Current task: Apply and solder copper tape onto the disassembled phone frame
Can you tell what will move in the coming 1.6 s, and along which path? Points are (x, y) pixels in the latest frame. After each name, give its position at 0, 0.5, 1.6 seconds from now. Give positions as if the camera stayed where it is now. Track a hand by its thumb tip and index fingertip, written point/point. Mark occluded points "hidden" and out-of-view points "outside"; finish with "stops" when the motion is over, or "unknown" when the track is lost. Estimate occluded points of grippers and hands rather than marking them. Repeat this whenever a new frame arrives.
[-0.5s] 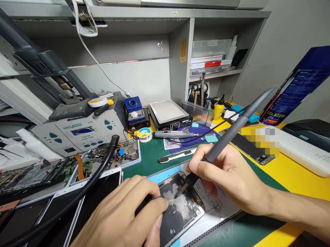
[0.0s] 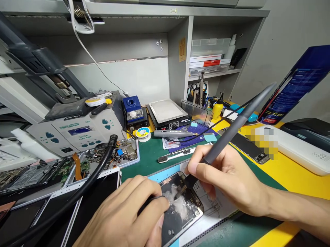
gray soldering iron: (224, 140) (225, 130) (226, 118)
disassembled phone frame: (173, 211) (171, 212) (175, 225)
left hand: (149, 204)/(169, 199) (156, 214)/(161, 200) (175, 242)/(173, 202)
right hand: (189, 165)/(195, 177) (194, 141)/(197, 152) (193, 129)/(188, 132)

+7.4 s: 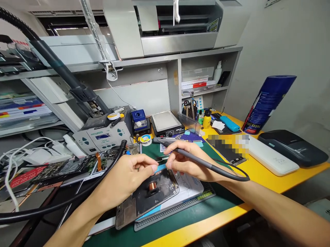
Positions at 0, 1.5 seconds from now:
gray soldering iron: (199, 161) (188, 173)
disassembled phone frame: (148, 197) (153, 190)
right hand: (170, 165)/(166, 156) (172, 174)/(161, 169)

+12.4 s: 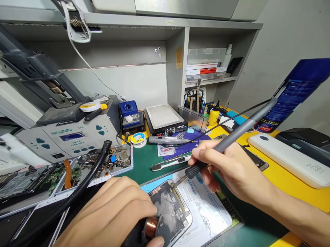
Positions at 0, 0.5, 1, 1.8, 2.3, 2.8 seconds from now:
gray soldering iron: (227, 142) (228, 141) (217, 136) (131, 92) (121, 96) (125, 103)
disassembled phone frame: hidden hidden (161, 221) (167, 224) (167, 227) (162, 234)
right hand: (192, 151)/(193, 166) (192, 150)/(193, 165) (190, 141)/(199, 152) (115, 97)/(121, 95) (111, 103)/(117, 100) (117, 108)/(122, 104)

